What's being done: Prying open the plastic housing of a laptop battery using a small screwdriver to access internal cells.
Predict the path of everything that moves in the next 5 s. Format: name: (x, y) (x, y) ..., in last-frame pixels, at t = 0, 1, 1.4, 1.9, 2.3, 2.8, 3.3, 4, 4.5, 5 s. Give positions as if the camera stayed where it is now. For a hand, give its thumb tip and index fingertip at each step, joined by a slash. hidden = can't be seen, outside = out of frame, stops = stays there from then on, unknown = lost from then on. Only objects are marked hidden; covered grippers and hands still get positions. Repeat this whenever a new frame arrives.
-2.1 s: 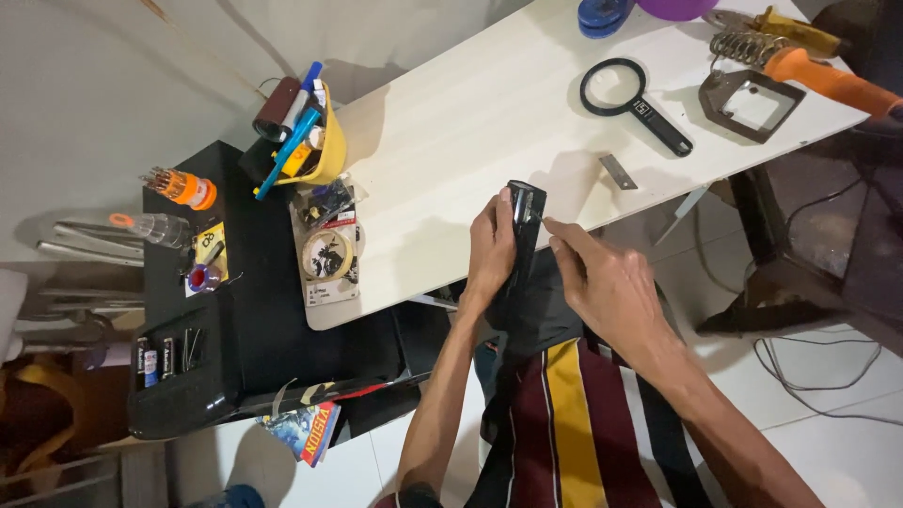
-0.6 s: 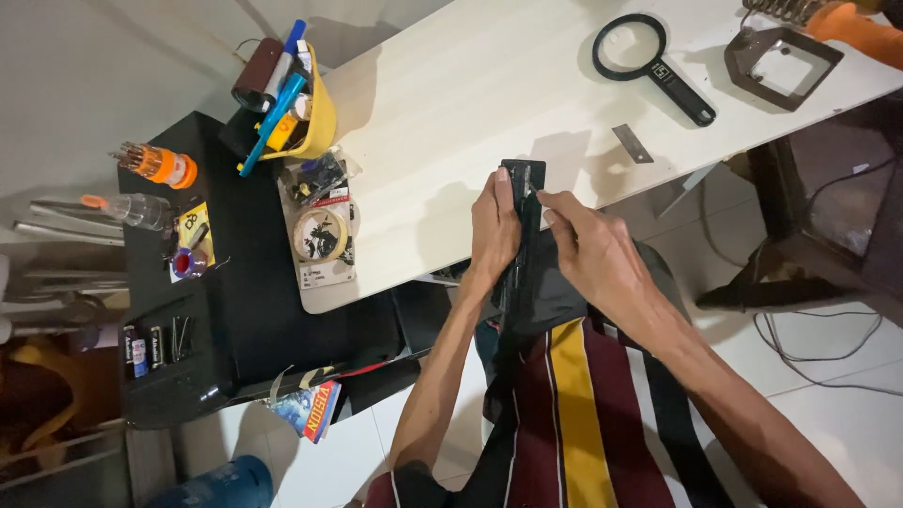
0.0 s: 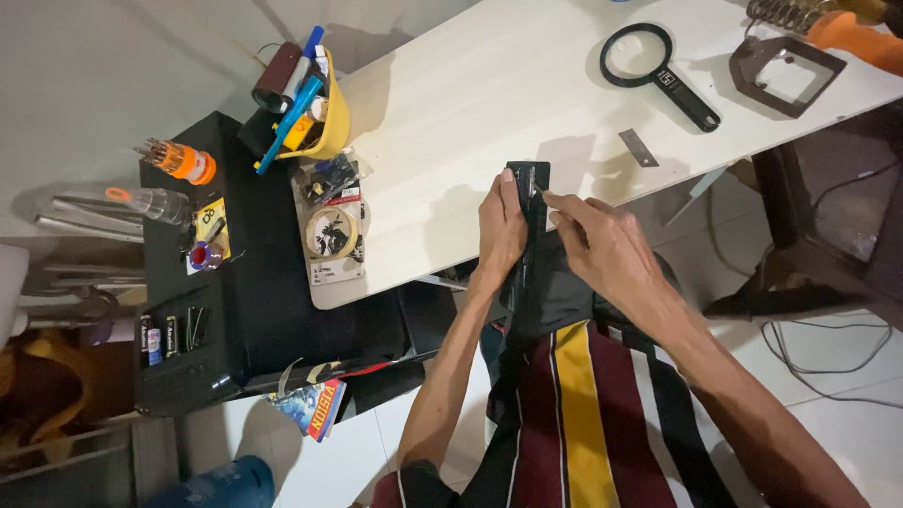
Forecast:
small screwdriver with amber handle: (562, 210) (571, 205) (571, 199) (570, 198) (545, 211) (546, 203) (554, 200) (547, 207) (544, 212) (548, 228)
left hand: (511, 173)/(511, 173) (513, 178)/(517, 179) (508, 179)/(523, 196) (513, 179)/(520, 189) (505, 174)/(512, 173) (498, 173)/(526, 185) (496, 177)/(524, 192) (497, 177)/(524, 191) (499, 183)/(524, 194) (503, 181)/(518, 185)
right hand: (558, 217)/(544, 204) (562, 205)/(551, 200) (561, 197)/(548, 196) (561, 202)/(550, 197) (549, 209)/(535, 197) (544, 205)/(531, 188) (551, 199)/(536, 186) (544, 202)/(533, 196) (547, 215)/(538, 211) (551, 226)/(540, 222)

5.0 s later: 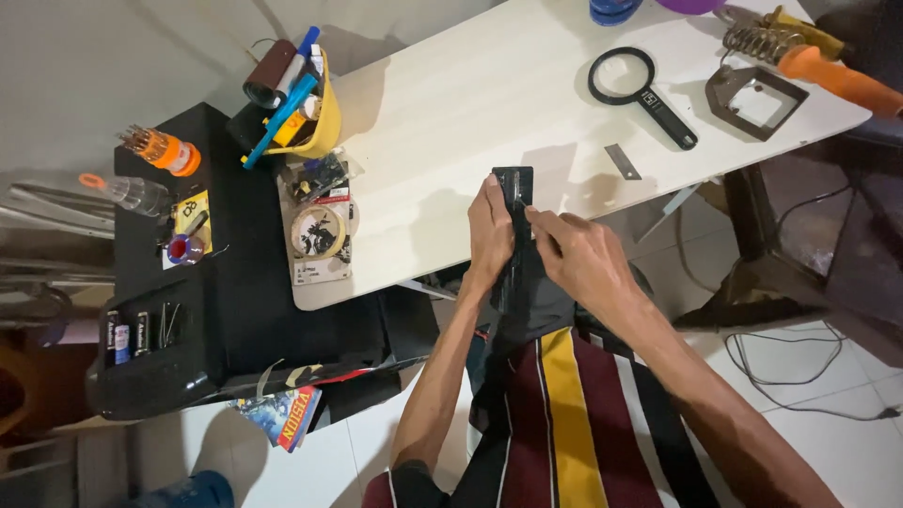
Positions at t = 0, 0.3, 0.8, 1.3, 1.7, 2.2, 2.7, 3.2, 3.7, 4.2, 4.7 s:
black laptop battery: (515, 238) (515, 240) (516, 240) (511, 243) (503, 250) (497, 237) stops
small screwdriver with amber handle: (543, 230) (555, 225) (566, 222) (576, 226) (584, 211) (560, 184) stops
flat metal cutter blade: (622, 162) (622, 162) (622, 162) (622, 162) (622, 162) (622, 162) (620, 162) (646, 183) (578, 228) (549, 219) (551, 220)
left hand: (495, 186)/(508, 191) (498, 181)/(513, 186) (505, 177)/(497, 173) (502, 214)/(519, 238) (509, 240)/(518, 231) (513, 226)/(518, 214) (507, 226)/(513, 213) (508, 229)/(512, 214) (516, 223)/(519, 215) (522, 222)/(521, 217) (524, 223)/(528, 215)
right hand: (543, 230)/(532, 226) (545, 230)/(539, 226) (558, 222)/(542, 215) (579, 247)/(564, 220) (586, 228)/(570, 210) (551, 188)/(551, 181) (620, 216)/(613, 179) (662, 210)/(650, 188) (581, 230)/(575, 216) (550, 221)/(563, 187) (557, 218)/(559, 209)

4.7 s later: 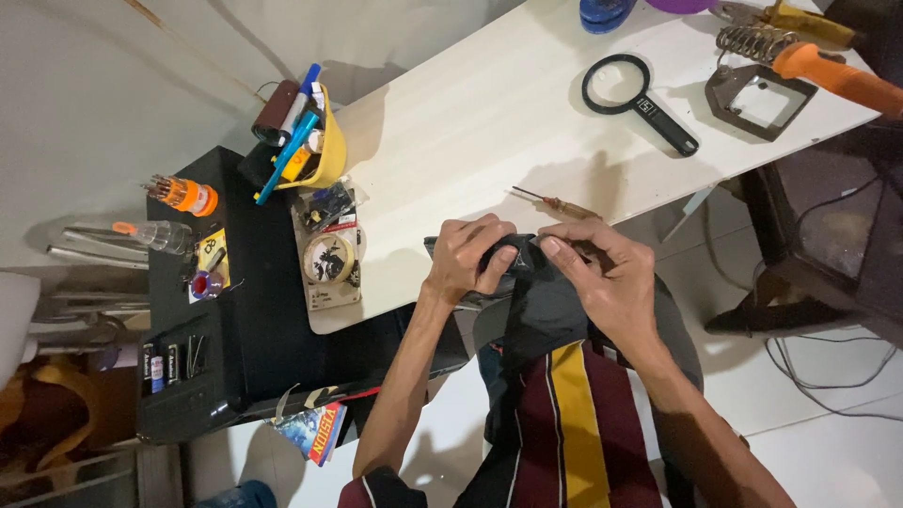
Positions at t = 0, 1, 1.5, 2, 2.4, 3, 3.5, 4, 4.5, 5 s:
left hand: (515, 246)/(522, 236) (504, 242)/(513, 241) (505, 244)/(513, 245) (511, 241)/(515, 245) (522, 243)/(521, 245) (526, 249)/(522, 249) (505, 246)/(507, 246) (497, 235)/(501, 242) (502, 237)/(506, 241) (504, 239)/(506, 241)
right hand: (545, 242)/(549, 231) (533, 247)/(537, 240) (529, 246)/(531, 238) (534, 247)/(529, 242) (536, 245)/(537, 236) (535, 252)/(537, 243) (545, 252)/(546, 235) (543, 251)/(544, 232) (537, 249)/(538, 236) (530, 245)/(532, 235)

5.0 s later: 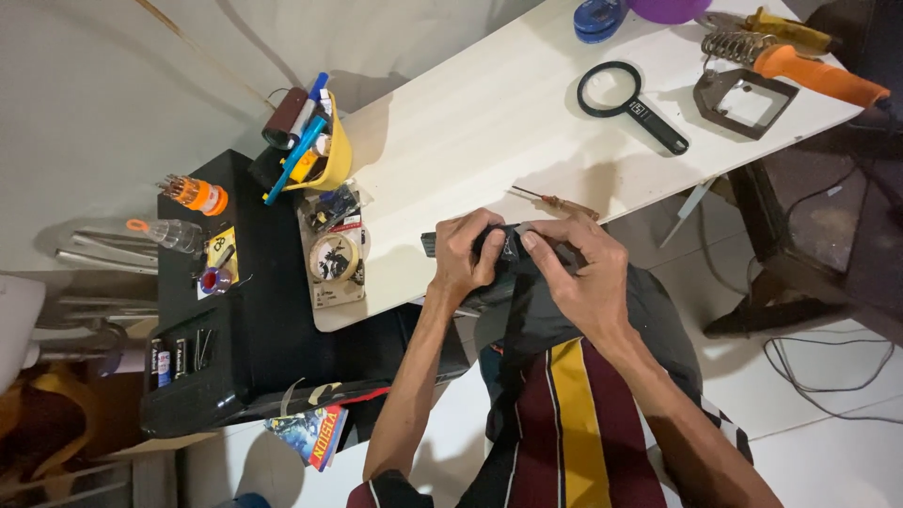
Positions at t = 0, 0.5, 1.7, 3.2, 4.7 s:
flat metal cutter blade: (522, 233) (523, 233) (531, 226) (538, 221) (520, 219)
right hand: (527, 231)/(529, 221) (528, 235)/(536, 226) (532, 221)/(537, 239) (544, 220)/(536, 208) (521, 217)/(520, 208)

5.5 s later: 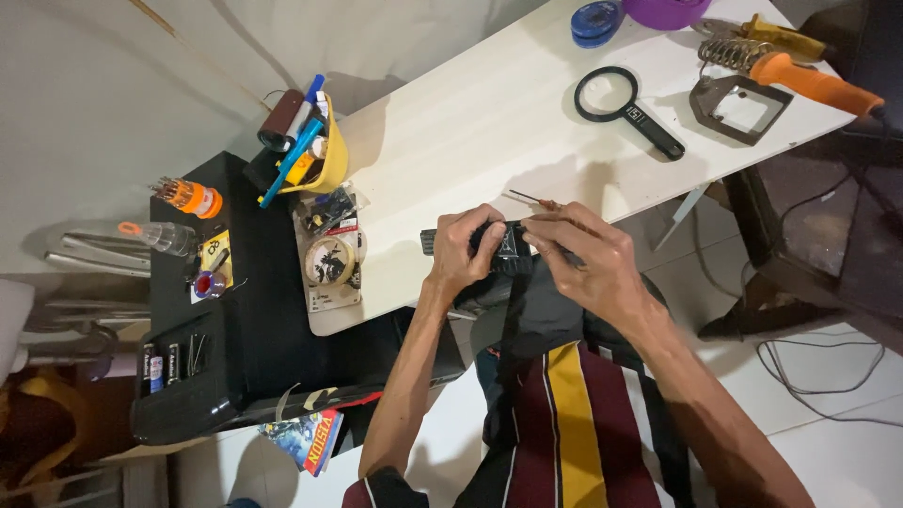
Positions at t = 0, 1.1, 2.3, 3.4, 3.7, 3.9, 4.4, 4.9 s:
flat metal cutter blade: (528, 233) (536, 226) (550, 237) (531, 235) (526, 229) (525, 227) (523, 225) (535, 225)
right hand: (523, 227)/(514, 225) (537, 232)/(534, 222) (545, 239)/(536, 229) (532, 232)/(529, 221) (527, 229)/(528, 219) (528, 226)/(527, 215) (524, 227)/(524, 212) (530, 224)/(532, 215)

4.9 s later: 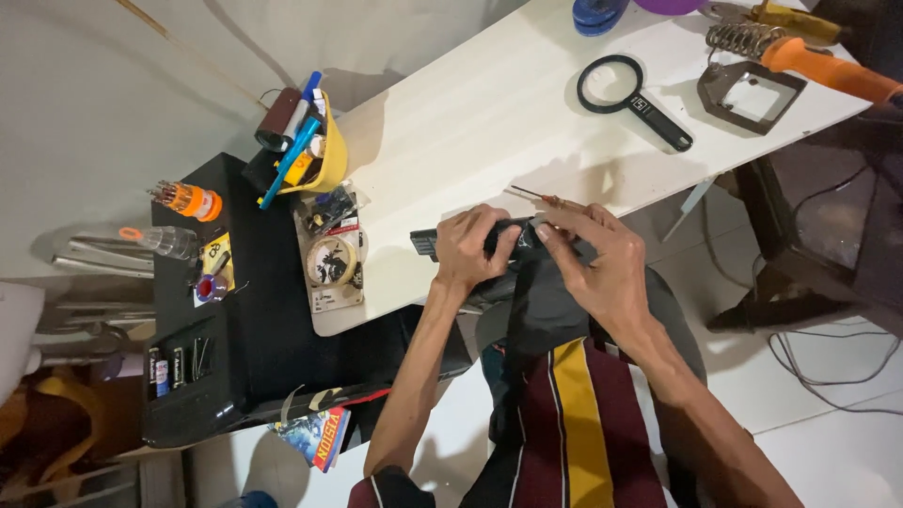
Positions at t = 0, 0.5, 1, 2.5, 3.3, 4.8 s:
black laptop battery: (474, 241) (472, 232) (474, 247) (468, 253) (466, 248) (473, 263)
flat metal cutter blade: (539, 224) (539, 242) (556, 258) (541, 260) (531, 262) (530, 264)
left hand: (521, 227)/(509, 223) (515, 209)/(504, 221) (525, 227)/(513, 236) (490, 279)/(510, 242) (487, 262)/(504, 234) (508, 272)/(506, 239)
right hand: (534, 224)/(536, 215) (540, 238)/(545, 224) (557, 246)/(552, 250) (542, 263)/(534, 259) (538, 262)/(527, 274) (532, 270)/(524, 277)

